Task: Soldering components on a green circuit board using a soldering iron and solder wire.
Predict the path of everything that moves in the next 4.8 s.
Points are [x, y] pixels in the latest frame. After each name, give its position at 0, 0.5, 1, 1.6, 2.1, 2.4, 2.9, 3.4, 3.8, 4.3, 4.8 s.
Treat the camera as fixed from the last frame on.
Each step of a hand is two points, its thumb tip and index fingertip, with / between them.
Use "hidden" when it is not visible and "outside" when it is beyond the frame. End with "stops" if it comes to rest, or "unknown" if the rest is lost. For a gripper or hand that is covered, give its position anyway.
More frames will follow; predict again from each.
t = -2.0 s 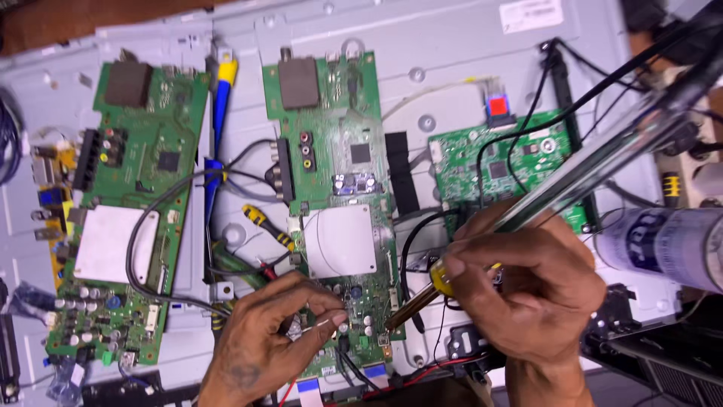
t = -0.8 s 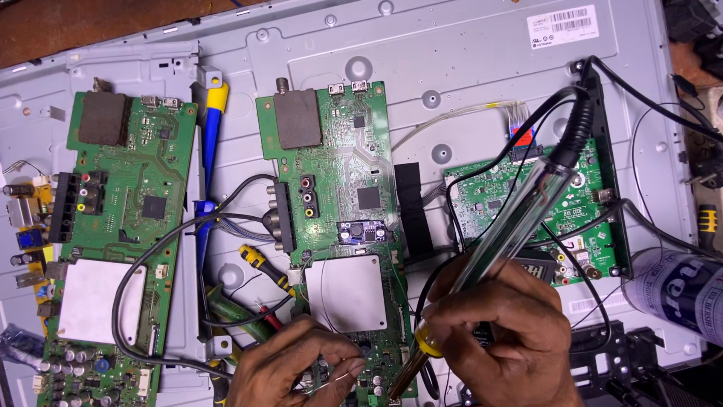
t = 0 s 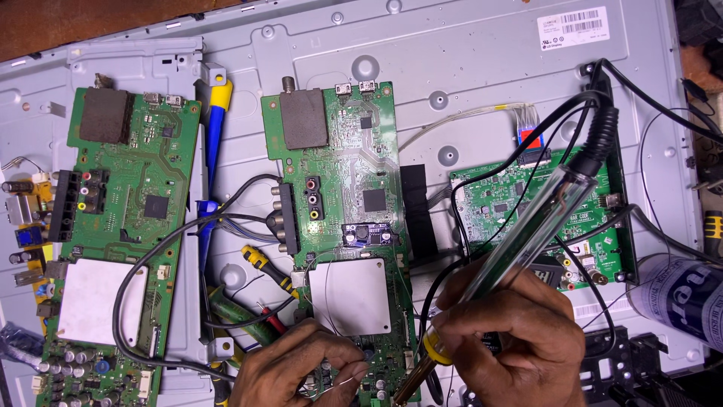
soldering iron with clear handle and yellow collar: [497, 267] [496, 266] [489, 268] [465, 243] [467, 233] [469, 234] [486, 249] [483, 245] [477, 240] [490, 251] [572, 332]
thin silver solder wire: [333, 386] [334, 387] [326, 364] [322, 326] [328, 316] [332, 317] [332, 329] [334, 328] [333, 326] [326, 343] [312, 390]
left hand: [360, 358]/[354, 368] [363, 362]/[358, 366] [347, 337]/[345, 337] [346, 294]/[341, 302] [349, 292]/[346, 285] [351, 292]/[350, 290] [351, 308]/[350, 304] [356, 308]/[352, 301] [355, 303]/[351, 301] [346, 327]/[346, 325] [353, 379]/[355, 371]
right hand: [438, 318]/[440, 326] [438, 320]/[438, 327] [436, 323]/[435, 328] [430, 294]/[423, 293] [436, 283]/[430, 290] [437, 282]/[431, 289] [447, 304]/[439, 311] [451, 302]/[440, 309] [445, 295]/[436, 302] [450, 295]/[446, 307] [527, 359]/[519, 351]

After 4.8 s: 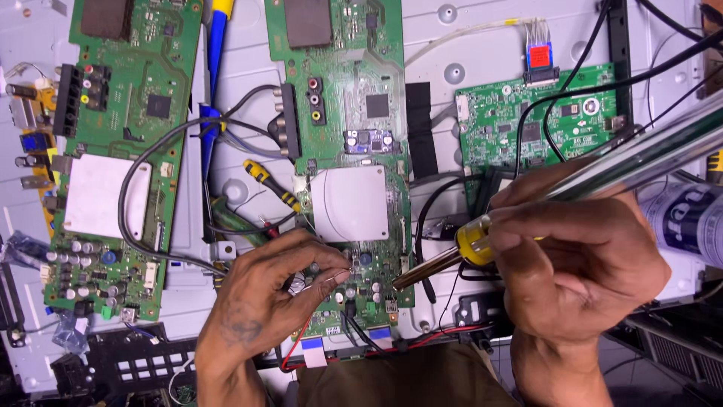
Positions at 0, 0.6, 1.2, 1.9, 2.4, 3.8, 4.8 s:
soldering iron with clear handle and yellow collar: [559, 194] [527, 180] [507, 187] [487, 192] [480, 194] [468, 184] [465, 183]
thin silver solder wire: [305, 283] [309, 290] [310, 300] [316, 302] [318, 302] hidden hidden
left hand: [345, 275]/[347, 270] [335, 279]/[343, 278] [341, 286]/[352, 282] [330, 292]/[351, 275] stops
right hand: [513, 222]/[505, 225] [471, 215]/[459, 210] [459, 221]/[452, 217] [440, 223]/[426, 231] [437, 224]/[420, 235] [424, 217]/[412, 217] [418, 217]/[409, 217]

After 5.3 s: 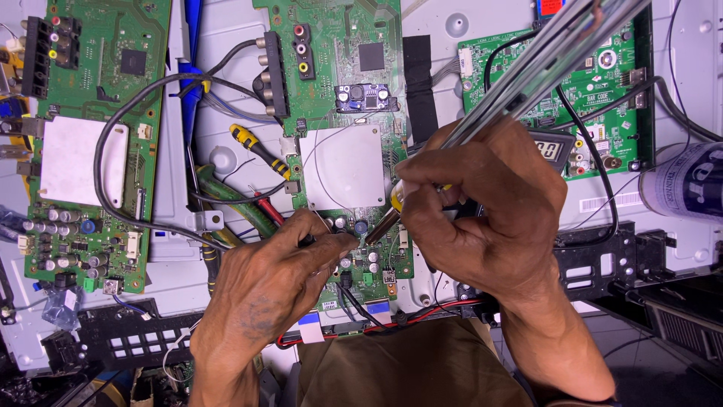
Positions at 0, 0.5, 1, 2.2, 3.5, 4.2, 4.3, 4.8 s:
left hand: [330, 254]/[347, 241] [327, 252]/[350, 243] [333, 274]/[335, 254] [338, 268]/[347, 255] [341, 267]/[348, 251] [328, 257]/[348, 249] [319, 263]/[347, 251] [318, 263]/[348, 249]

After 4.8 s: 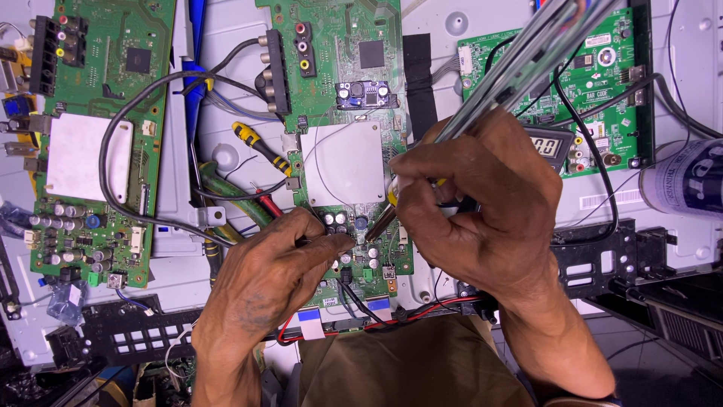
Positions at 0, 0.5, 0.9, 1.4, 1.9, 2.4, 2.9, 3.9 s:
soldering iron with clear handle and yellow collar: [465, 120] [511, 119] [521, 117] [505, 118] [503, 116] [502, 118] [481, 125] [517, 126]
left hand: [318, 258]/[347, 244] [321, 250]/[350, 242] [320, 257]/[351, 243] [322, 253]/[337, 233] [328, 249]/[343, 241] [329, 249]/[334, 242] [300, 246]/[317, 218] [197, 207]/[227, 206]
right hand: [420, 167]/[400, 165] [464, 163]/[445, 157] [469, 166]/[462, 165] [450, 176]/[451, 183] [455, 172]/[454, 175] [451, 170]/[451, 173] [439, 181]/[437, 184] [556, 162]/[550, 102]

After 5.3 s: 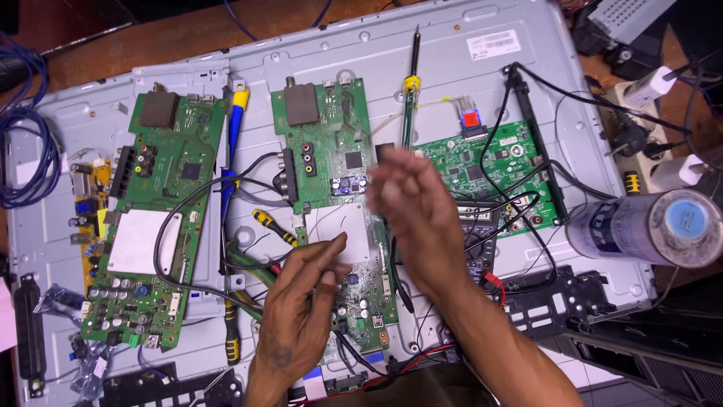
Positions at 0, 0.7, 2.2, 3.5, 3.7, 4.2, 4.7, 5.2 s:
thin silver solder wire: hidden hidden [422, 267] [419, 257] [418, 251] stops
red multimeter probe: [275, 268] [275, 268] [275, 268] [275, 268] [275, 268] [275, 268] [285, 279] [284, 277]
left hand: [327, 276]/[343, 239] [400, 356]/[349, 255] [333, 328]/[297, 276] [334, 327]/[311, 284] [293, 317]/[300, 289] [303, 353]/[299, 333] [307, 351]/[304, 339] [297, 358]/[299, 328]
right hand: [389, 188]/[388, 156] [408, 284]/[415, 221] [398, 292]/[405, 272] [449, 285]/[436, 255] [418, 305]/[410, 283] [406, 389]/[389, 366] [365, 372]/[367, 357] [361, 372]/[356, 345]

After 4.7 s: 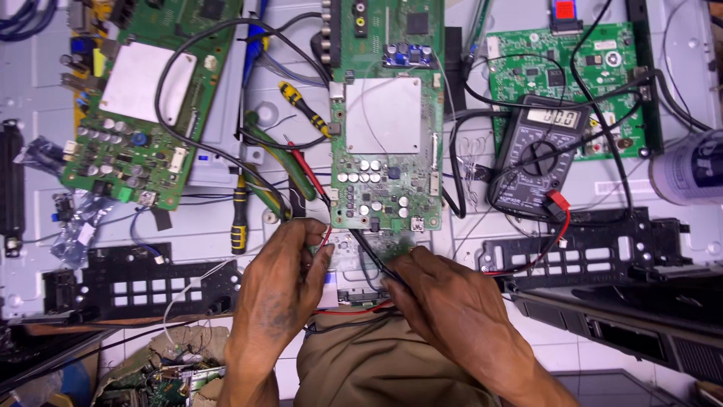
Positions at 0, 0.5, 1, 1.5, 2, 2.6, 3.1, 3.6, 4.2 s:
red multimeter probe: [307, 173] [306, 170] [324, 192] [352, 250] [385, 227] [368, 224] [320, 233] [334, 230] [287, 237]
black multimeter probe: [376, 259] [376, 260] [376, 275] [387, 237] [417, 213] [375, 218] [368, 217] [361, 209] [336, 223]
left hand: [326, 250]/[324, 238] [312, 258]/[320, 223] [284, 256]/[302, 236] [308, 337]/[306, 348] [370, 279]/[366, 307] [375, 239]/[377, 222] [358, 239]/[341, 237] [360, 238]/[345, 230] [308, 235]/[308, 199]
right hand: [390, 284]/[393, 270] [385, 284]/[382, 256] [405, 300]/[393, 272] [414, 312]/[376, 260] [447, 297]/[418, 261] [429, 275]/[408, 266] [405, 273]/[392, 257] [393, 289]/[387, 268] [391, 280]/[373, 262]

